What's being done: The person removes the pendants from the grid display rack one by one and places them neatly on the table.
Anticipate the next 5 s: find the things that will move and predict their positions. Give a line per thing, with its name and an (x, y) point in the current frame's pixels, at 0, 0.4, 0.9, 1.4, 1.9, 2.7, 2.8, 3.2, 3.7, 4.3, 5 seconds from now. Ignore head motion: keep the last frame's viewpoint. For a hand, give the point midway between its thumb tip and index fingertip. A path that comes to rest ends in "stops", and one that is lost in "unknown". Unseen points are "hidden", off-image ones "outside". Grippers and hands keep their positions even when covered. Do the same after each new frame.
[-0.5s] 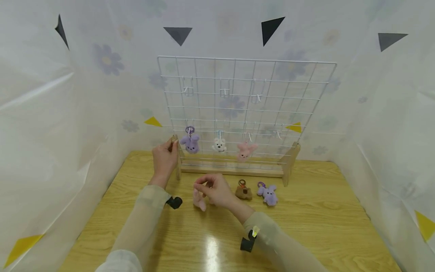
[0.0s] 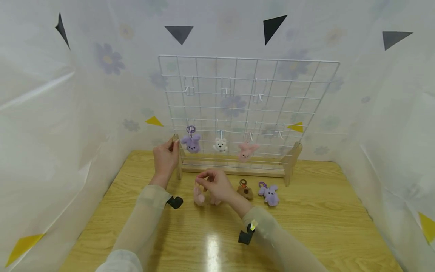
right hand: (198, 180) (199, 177) (200, 173) (199, 172) (199, 172) (202, 174) (203, 174) (214, 172) (233, 161) (253, 143) (253, 140)

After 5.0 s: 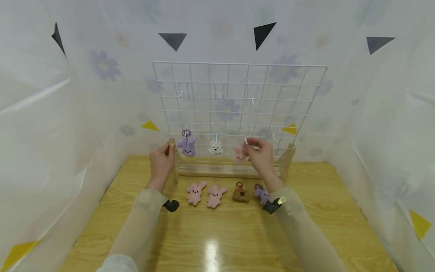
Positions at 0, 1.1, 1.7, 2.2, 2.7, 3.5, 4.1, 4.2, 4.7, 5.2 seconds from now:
pink plush bunny keychain: (240, 153) (236, 154) (239, 156) (241, 157) (242, 159) (251, 170) (262, 184) (263, 186) (266, 200) (269, 214)
right hand: (247, 142) (244, 139) (247, 139) (248, 139) (249, 141) (259, 153) (273, 167) (274, 170) (278, 187) (281, 201)

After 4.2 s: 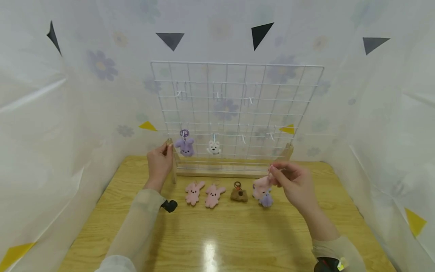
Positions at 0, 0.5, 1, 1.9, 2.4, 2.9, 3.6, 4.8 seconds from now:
pink plush bunny keychain: (261, 186) (265, 199) (267, 213) (272, 229) (273, 231) (271, 227) (270, 231) (267, 222)
right hand: (272, 170) (276, 186) (279, 200) (285, 217) (285, 218) (283, 214) (282, 219) (271, 204)

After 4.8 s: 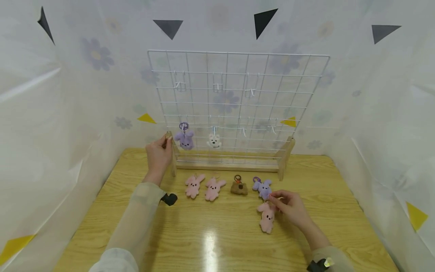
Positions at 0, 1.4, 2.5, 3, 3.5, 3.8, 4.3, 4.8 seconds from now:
right hand: (271, 198) (270, 194) (251, 161) (238, 148) (228, 146) (224, 143) (218, 135) (217, 132)

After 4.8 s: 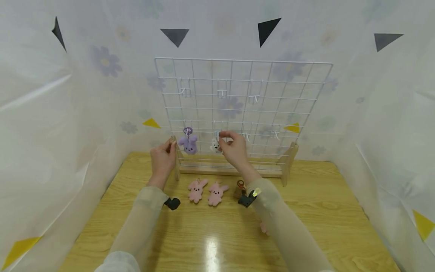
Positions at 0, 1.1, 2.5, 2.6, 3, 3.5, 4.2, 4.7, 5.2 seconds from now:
white plush bear keychain: (216, 146) (215, 146) (218, 152) (216, 153) (215, 154) (215, 159) (223, 172) (230, 181) (237, 190)
right hand: (220, 137) (221, 136) (220, 142) (220, 143) (219, 145) (219, 149) (226, 160) (234, 170) (241, 180)

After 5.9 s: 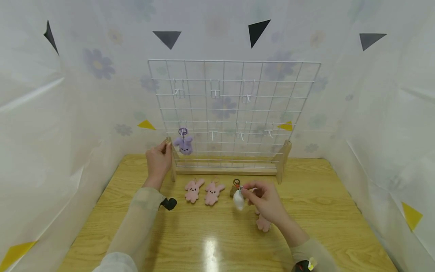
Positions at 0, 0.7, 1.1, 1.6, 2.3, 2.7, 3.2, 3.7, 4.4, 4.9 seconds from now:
white plush bear keychain: (239, 200) (245, 212) (245, 220) (244, 222) (237, 213) (237, 212) stops
right hand: (244, 192) (249, 204) (250, 211) (248, 212) (242, 204) (241, 202) (240, 199) (241, 197) (238, 189) (230, 178)

